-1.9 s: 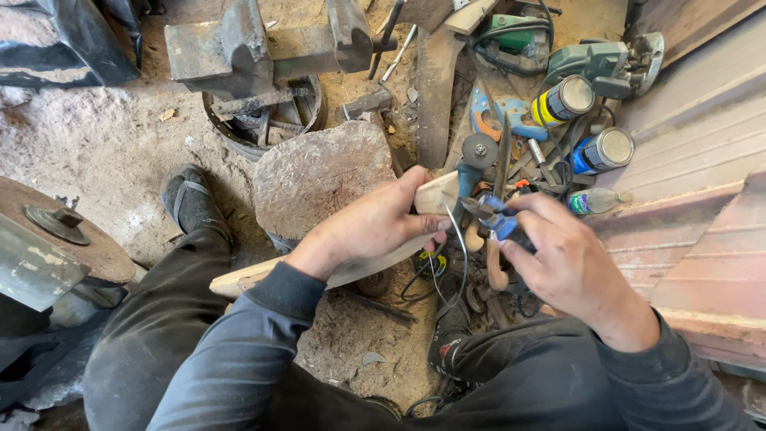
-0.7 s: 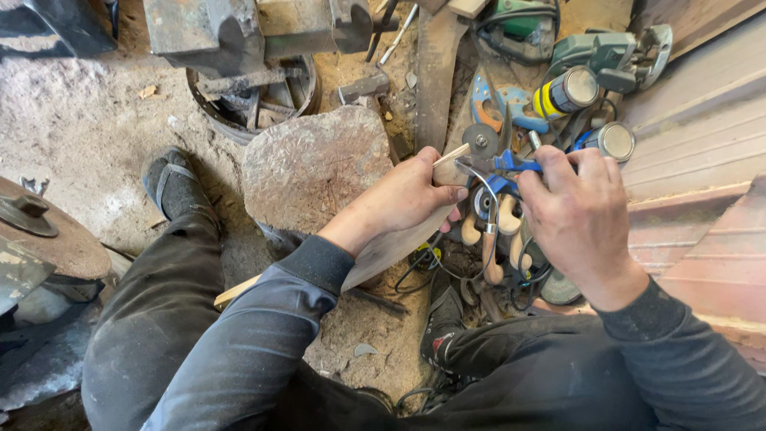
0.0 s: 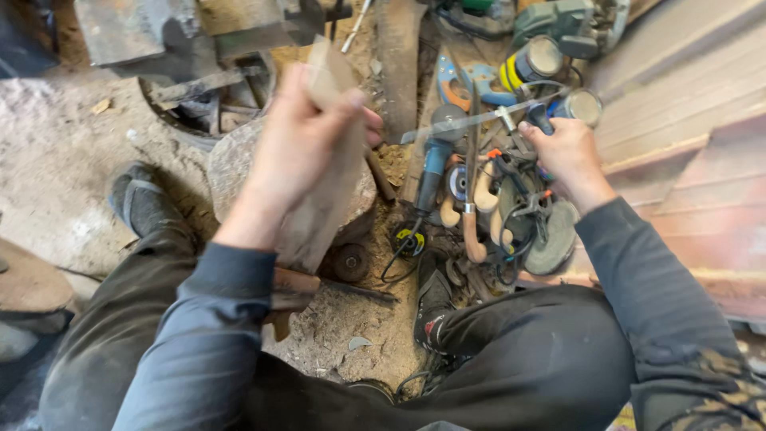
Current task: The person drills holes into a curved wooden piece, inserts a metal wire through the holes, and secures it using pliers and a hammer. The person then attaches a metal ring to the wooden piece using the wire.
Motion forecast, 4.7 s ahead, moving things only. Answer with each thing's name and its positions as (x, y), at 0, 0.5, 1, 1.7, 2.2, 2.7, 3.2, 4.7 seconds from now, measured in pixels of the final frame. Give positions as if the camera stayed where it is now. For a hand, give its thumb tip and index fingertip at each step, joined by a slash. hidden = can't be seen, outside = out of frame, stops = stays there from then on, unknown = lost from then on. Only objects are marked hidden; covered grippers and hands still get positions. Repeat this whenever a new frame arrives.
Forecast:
curved wooden sheath: (321, 180) (170, 121) outside (43, 142) (237, 159) (486, 128) (489, 141) (489, 141)
blue-handled pliers: (539, 117) (523, 179) (518, 189) stops
thin metal wire: (503, 110) (456, 51) stops
wooden stump block: (281, 180) (281, 180) (277, 160) (283, 155) (308, 148) (315, 175) (298, 168) (153, 171)
left hand: (355, 92)/(343, 80) (55, 38)/(74, 4) outside outside (139, 62)/(146, 67) (239, 133)/(215, 135) (194, 175)/(213, 177) (173, 189)/(152, 179)
right hand: (523, 127)/(537, 145) (503, 176)/(523, 179) (365, 175)/(374, 170) (369, 111)/(358, 118) (314, 178)/(303, 176) (499, 129)/(498, 129) (422, 124)/(430, 115) (227, 84)/(230, 91)

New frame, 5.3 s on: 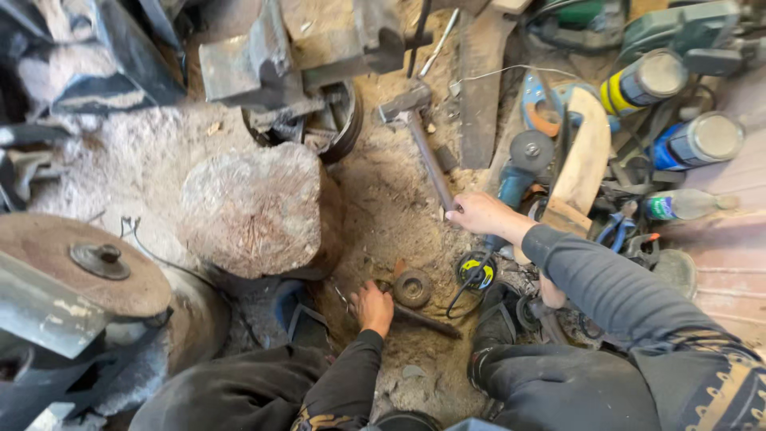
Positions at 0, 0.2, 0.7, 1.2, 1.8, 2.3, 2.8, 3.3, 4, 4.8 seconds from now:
curved wooden sheath: (579, 174) (579, 174) (579, 174) (579, 174) (579, 174) (579, 174) (579, 174) (582, 177) (477, 172) (253, 182)
long-handled sledgehammer: (423, 150) (423, 146) (420, 159) (405, 221) (428, 236) (422, 231) (417, 227) (411, 222) stops
small metal hammer: (401, 314) (391, 271) (291, 194) (298, 203) (303, 204) (301, 210) (294, 212) (277, 213) (264, 211) (264, 211)
curved knife with wooden handle: (560, 150) (560, 150) (560, 150) (560, 150) (560, 150) (560, 150) (560, 150) (560, 150) (560, 150) (571, 230)
left hand: (386, 293)/(369, 281) (394, 244)/(387, 231) (257, 158)/(243, 159) (261, 191)/(228, 178) (258, 197)/(226, 185) (269, 194)/(237, 177) (269, 196)/(238, 180) (254, 202)/(230, 190) (384, 218)/(387, 198) (228, 175)/(248, 156)
right hand: (440, 214)/(450, 208) (436, 190)/(448, 178) (424, 195)/(425, 195) (419, 269)/(426, 268) (437, 287)/(447, 263) (464, 292)/(468, 279) (381, 220)/(398, 182) (535, 205)/(555, 187) (477, 221)/(473, 211) (537, 264)/(551, 269)

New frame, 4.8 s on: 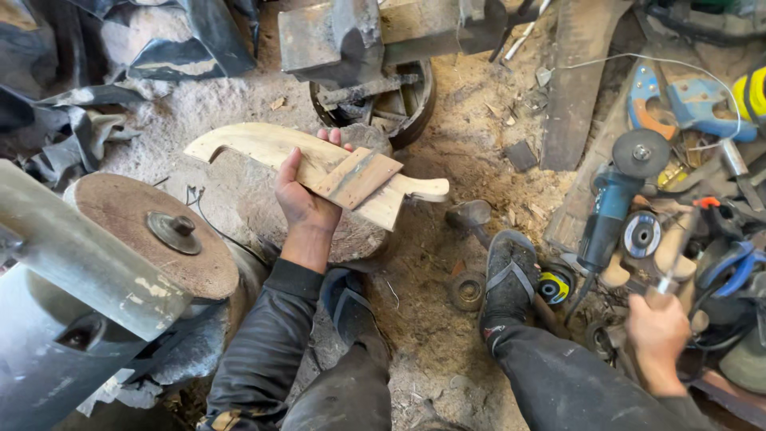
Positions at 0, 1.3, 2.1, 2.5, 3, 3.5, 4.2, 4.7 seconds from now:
curved wooden sheath: (314, 162) (305, 152) (329, 148) (349, 154) (303, 139) (288, 143) (348, 171) (356, 177)
curved knife with wooden handle: (674, 251) (507, 240) (483, 236) (449, 231) (424, 225) (417, 225) (466, 247) (467, 251)
left hand: (294, 152)/(317, 132) (275, 137)/(295, 121) (316, 130)/(331, 118) (346, 132)/(362, 120) (296, 119)/(327, 114) (289, 123)/(315, 117) (358, 160)/(366, 136) (359, 158)/(369, 139)
right hand: (633, 289)/(649, 297) (579, 300)/(597, 292) (551, 288)/(567, 263) (499, 275)/(508, 250) (494, 286)/(503, 267) (499, 292)/(512, 272) (488, 276)/(503, 255) (488, 280)/(508, 266)

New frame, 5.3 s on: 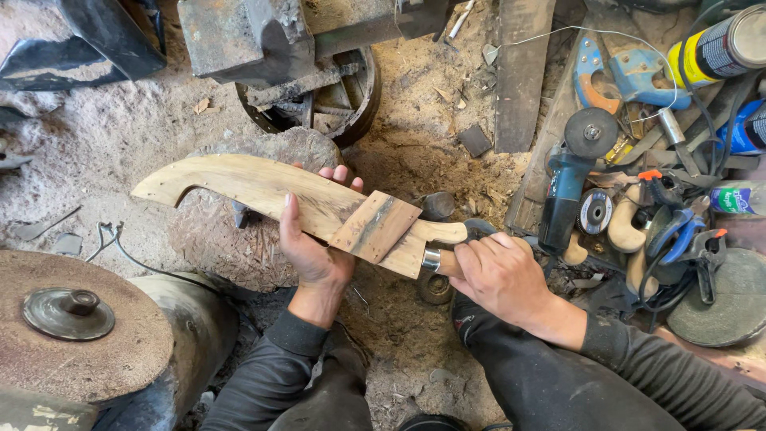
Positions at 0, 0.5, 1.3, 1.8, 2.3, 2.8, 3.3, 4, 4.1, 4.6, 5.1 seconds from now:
curved wooden sheath: (302, 201) (171, 193) (390, 256) (277, 257) (374, 297) (399, 299) (395, 292) (403, 283) (404, 281) (408, 274) (402, 277)
small metal hammer: (245, 214) (245, 214) (245, 214) (265, 208) (478, 169) (505, 213) (478, 229) (481, 224) (483, 223) (486, 205) (480, 217)
curved knife with wooden handle: (432, 260) (525, 238) (648, 182) (634, 195) stops
left hand: (289, 196)/(302, 168) (140, 190)/(159, 154) (404, 249)/(385, 236) (289, 284)/(264, 257) (400, 288)/(360, 283) (433, 290)/(398, 281) (426, 274)/(395, 267) (430, 266)/(398, 263) (432, 266)/(400, 262) (436, 254)/(404, 250) (430, 261)/(398, 257)
right hand: (451, 280)/(461, 251) (590, 292)/(609, 287) (605, 265)/(644, 266) (333, 221)/(319, 197) (482, 194)/(488, 211) (506, 241)/(504, 252) (484, 250)/(497, 256) (486, 248)/(501, 255) (488, 247)/(503, 253) (490, 229)/(508, 239) (484, 241)/(498, 248)

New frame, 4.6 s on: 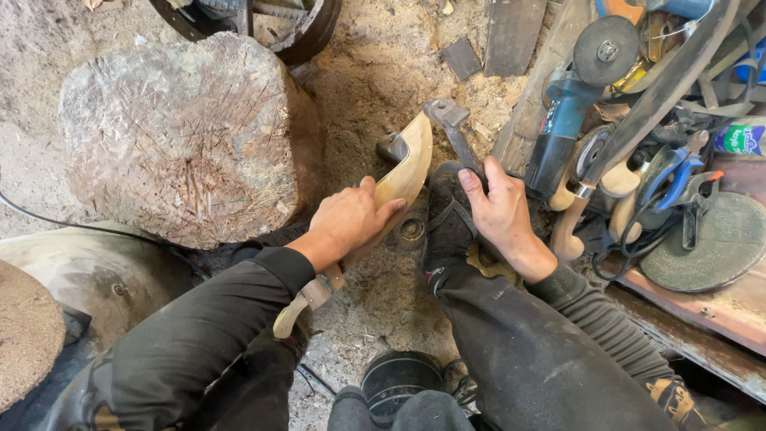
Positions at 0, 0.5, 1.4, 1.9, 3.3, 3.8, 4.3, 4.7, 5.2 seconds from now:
small metal hammer: (461, 144) (452, 158) (460, 177) (452, 176) (460, 180) (446, 168) stops
left hand: (401, 199)/(366, 194) (394, 208)/(358, 202) (400, 218)/(367, 211) (400, 217)/(367, 211) (402, 207)/(374, 193) stops
right hand: (464, 172)/(484, 183) (456, 186)/(472, 193) (457, 199)/(470, 201) (452, 198)/(466, 200) (459, 190)/(471, 189) (445, 180)/(461, 181) stops

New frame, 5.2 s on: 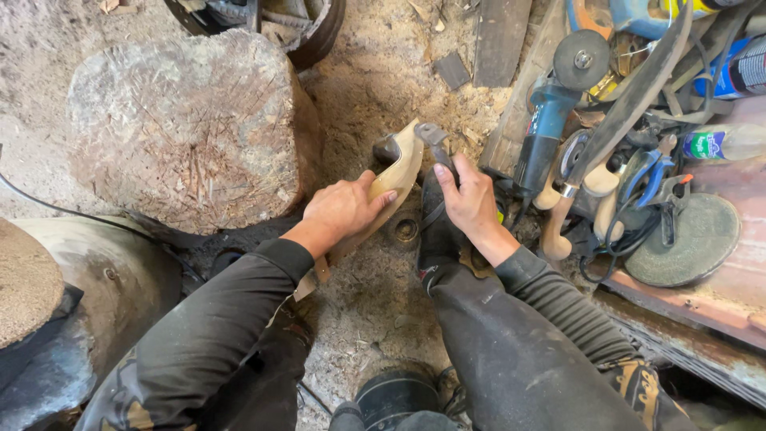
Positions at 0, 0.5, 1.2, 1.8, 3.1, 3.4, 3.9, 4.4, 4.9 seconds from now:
curved wooden sheath: (363, 218) (361, 218) (362, 219) (385, 228) (354, 223) (354, 222) (352, 228) stops
small metal hammer: (439, 152) (434, 153) (436, 154) (484, 167) (489, 169) (483, 169) (462, 162) (444, 153) (437, 154)
left hand: (394, 194)/(370, 181) (394, 194)/(368, 184) (394, 194)/(368, 184) (398, 220)/(396, 183) (390, 200)/(348, 158) stops
right hand: (438, 166)/(450, 170) (433, 167)/(446, 171) (436, 169)/(448, 174) (476, 184)/(472, 190) (484, 185)/(479, 194) (477, 184)/(472, 189) (458, 176)/(467, 181) (439, 164)/(451, 170) (434, 168)/(450, 175)

